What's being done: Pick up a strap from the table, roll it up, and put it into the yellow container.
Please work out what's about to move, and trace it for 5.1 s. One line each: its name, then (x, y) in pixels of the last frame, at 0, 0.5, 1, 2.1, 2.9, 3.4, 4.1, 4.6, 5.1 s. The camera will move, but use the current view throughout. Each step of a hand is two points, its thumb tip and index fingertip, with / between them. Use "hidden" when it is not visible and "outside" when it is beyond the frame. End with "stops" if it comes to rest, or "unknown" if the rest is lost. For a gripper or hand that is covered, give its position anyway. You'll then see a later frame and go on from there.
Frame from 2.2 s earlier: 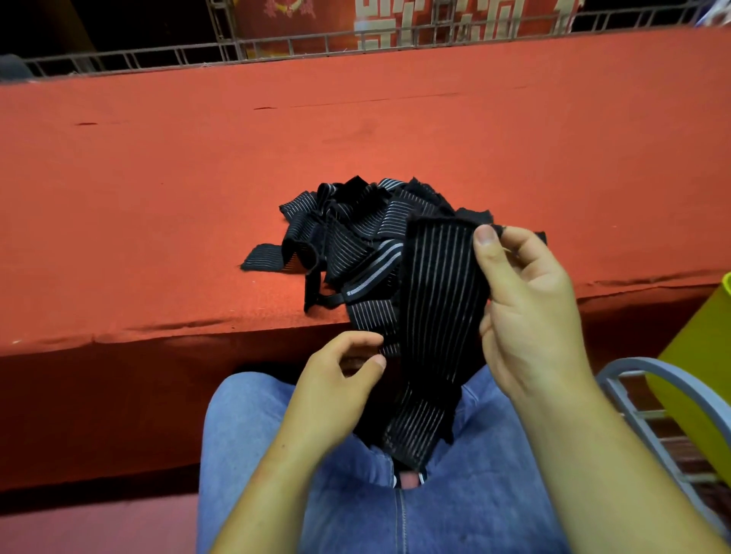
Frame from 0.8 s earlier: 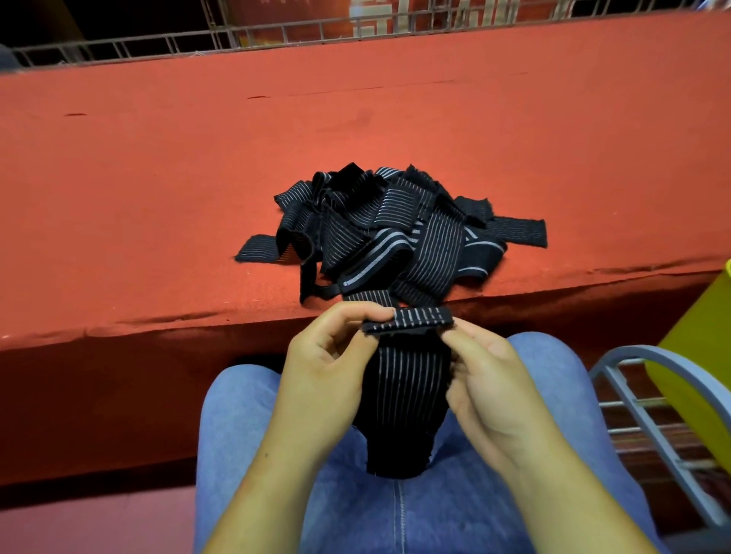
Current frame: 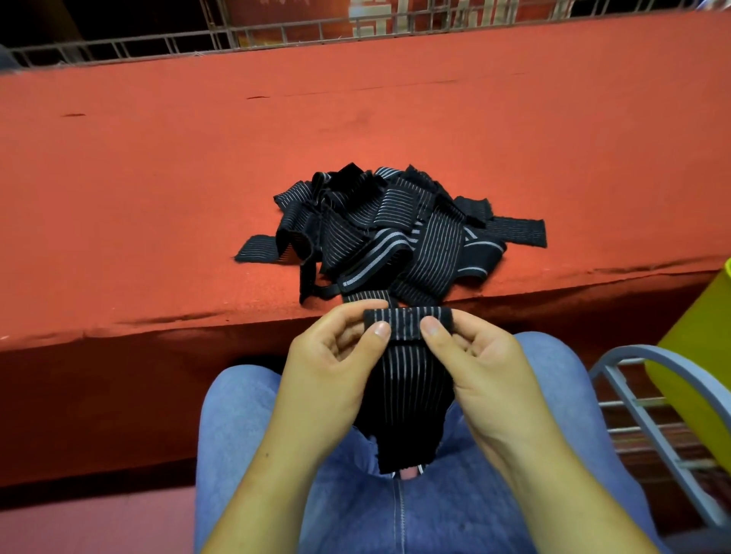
left hand: (383, 328)/(388, 304) (387, 326)/(389, 301) (384, 337)/(399, 314) (383, 322)/(394, 304) (385, 324)/(385, 295) (388, 340)/(404, 313) (391, 327)/(391, 299) stops
right hand: (426, 324)/(410, 316) (422, 316)/(400, 335) (441, 299)/(397, 319) (429, 319)/(404, 320) (429, 302)/(397, 339) (439, 297)/(402, 309) (428, 318)/(404, 318) (430, 319)/(403, 319) (431, 301)/(395, 323)

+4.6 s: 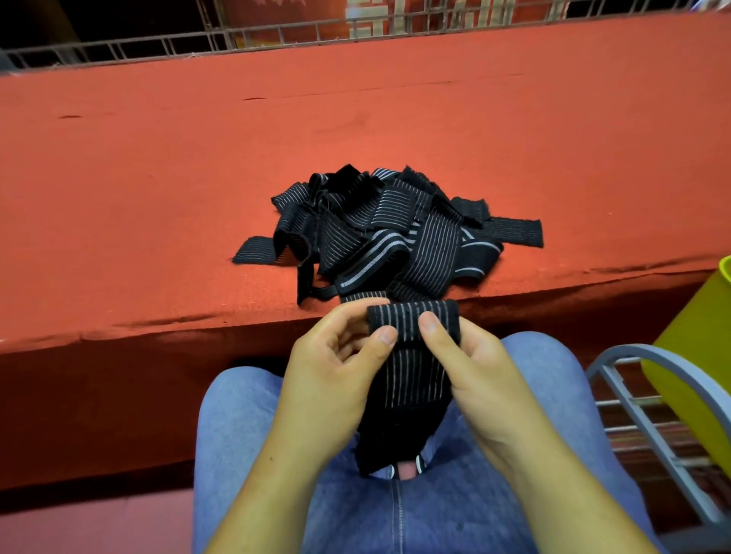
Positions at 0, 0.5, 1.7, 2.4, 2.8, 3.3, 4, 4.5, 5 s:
right hand: (427, 320)/(401, 321) (428, 302)/(392, 324) (428, 320)/(405, 317) (435, 301)/(392, 319) (435, 308)/(405, 305) (423, 330)/(416, 293) (429, 323)/(406, 315) (430, 305)/(397, 314) (434, 309)/(402, 308)

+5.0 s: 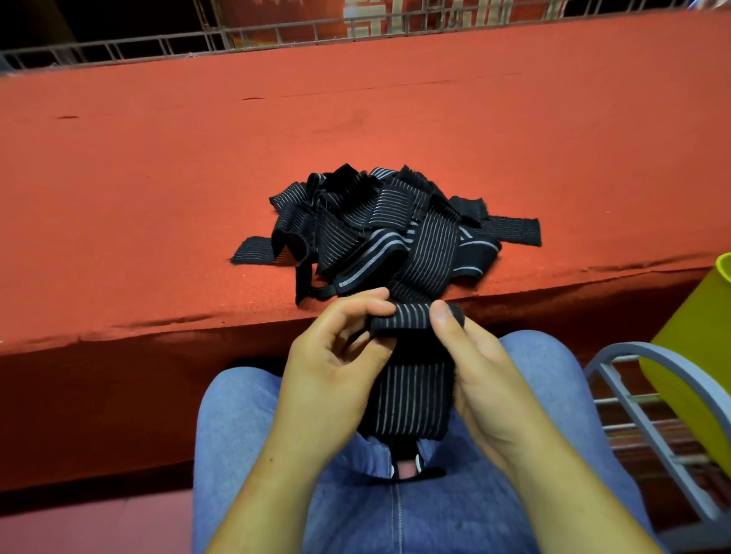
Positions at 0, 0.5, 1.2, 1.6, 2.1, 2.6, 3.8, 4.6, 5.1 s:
black pinstriped strap: (413, 348) (408, 346) (411, 339) (403, 333) (412, 339) (420, 332) (433, 322) (408, 335) (408, 337)
left hand: (391, 341)/(393, 315) (395, 326)/(393, 294) (396, 339)/(390, 297) (388, 331)/(379, 292) (396, 354)/(395, 315) (398, 342)/(389, 304) (388, 341)/(389, 326) (385, 322)/(371, 277) (386, 323)/(399, 304)
right hand: (431, 308)/(400, 307) (420, 332)/(412, 293) (418, 328)/(408, 317) (420, 325)/(394, 328) (429, 307)/(398, 316) (430, 314)/(418, 306) (449, 308)/(433, 297) (419, 342)/(406, 303) (412, 323)/(410, 312)

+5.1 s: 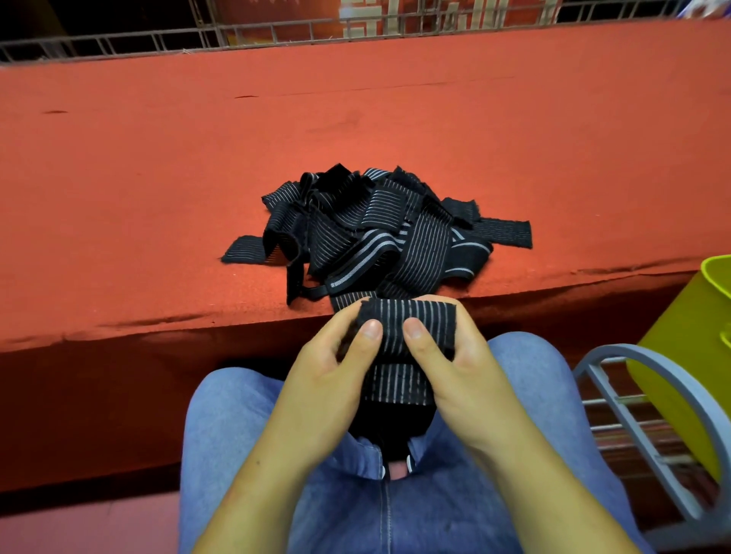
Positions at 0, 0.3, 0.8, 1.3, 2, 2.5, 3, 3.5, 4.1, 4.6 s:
black pinstriped strap: (400, 336) (400, 335) (408, 328) (409, 328) (408, 328) (447, 307) (642, 269) outside outside outside
left hand: (378, 322)/(392, 303) (374, 330)/(389, 307) (379, 344)/(388, 295) (388, 337)/(386, 301) (393, 342)/(386, 301) (425, 323)/(417, 279) (604, 261)/(569, 225) outside outside outside
right hand: (404, 322)/(402, 311) (400, 320)/(398, 311) (427, 301)/(397, 309) (410, 339)/(408, 307) (400, 338)/(405, 308) (434, 326)/(435, 299) (597, 279)/(594, 266) outside outside outside

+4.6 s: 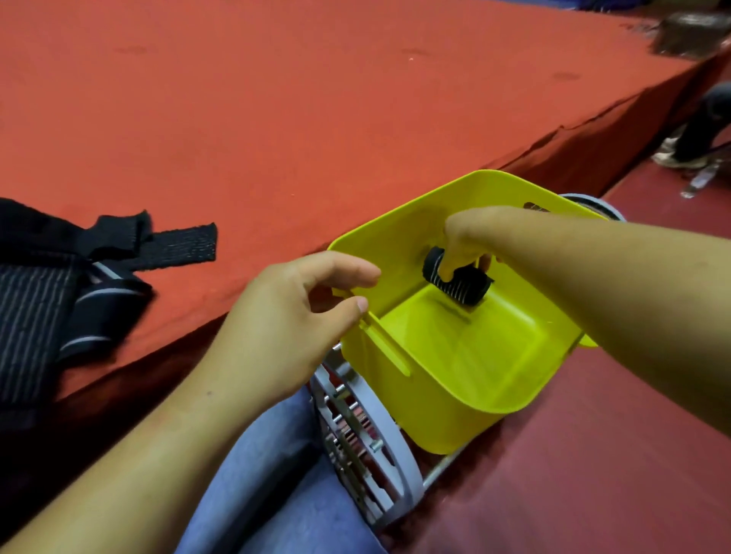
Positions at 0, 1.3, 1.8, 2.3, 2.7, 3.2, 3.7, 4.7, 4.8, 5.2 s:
black pinstriped strap: (455, 278) (439, 284) (325, 272) hidden hidden hidden hidden hidden hidden hidden
black pinstriped strap: (29, 331) (29, 331) (29, 331) (29, 331) (29, 331) (48, 308) (39, 347) outside outside outside
left hand: (367, 302)/(380, 278) (347, 301)/(360, 272) (144, 321)/(147, 291) outside outside outside outside outside outside outside
right hand: (445, 282)/(465, 266) (422, 271)/(451, 278) (206, 188)/(246, 235) (5, 333)/outside (14, 300)/(80, 279) (70, 318)/(40, 313) (42, 347)/(9, 341) outside outside outside

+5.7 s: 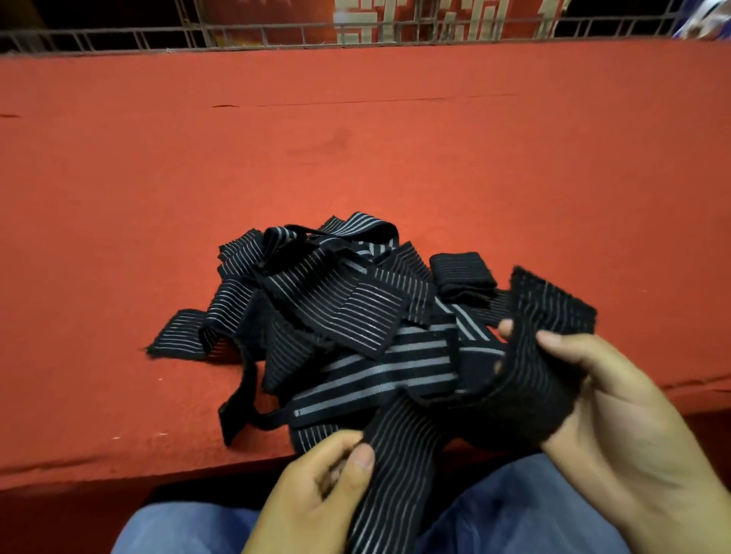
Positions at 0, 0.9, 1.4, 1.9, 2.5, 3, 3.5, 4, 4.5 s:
black pinstriped strap: (480, 414) (429, 398) (415, 420) (416, 432) (402, 435) (383, 411) (391, 409) (385, 397) (393, 392)
black strap with wide gray stripes: hidden (361, 312) (361, 312) (361, 312) (365, 315) (339, 310) (349, 283) stops
left hand: (383, 435)/(395, 443) (373, 352)/(376, 355) (359, 416)/(373, 426) (361, 391)/(362, 322) (344, 345)/(351, 344) (274, 300)/(292, 308) (291, 336)/(283, 288) (319, 390)/(320, 327) (272, 363)/(287, 340)
right hand: (555, 355)/(494, 314) (478, 373)/(426, 329) (428, 380)/(397, 375) (404, 405)/(391, 376) (415, 424)/(369, 398) (433, 424)/(393, 414) (446, 409)/(400, 368) (397, 368)/(378, 367) (404, 381)/(387, 369)

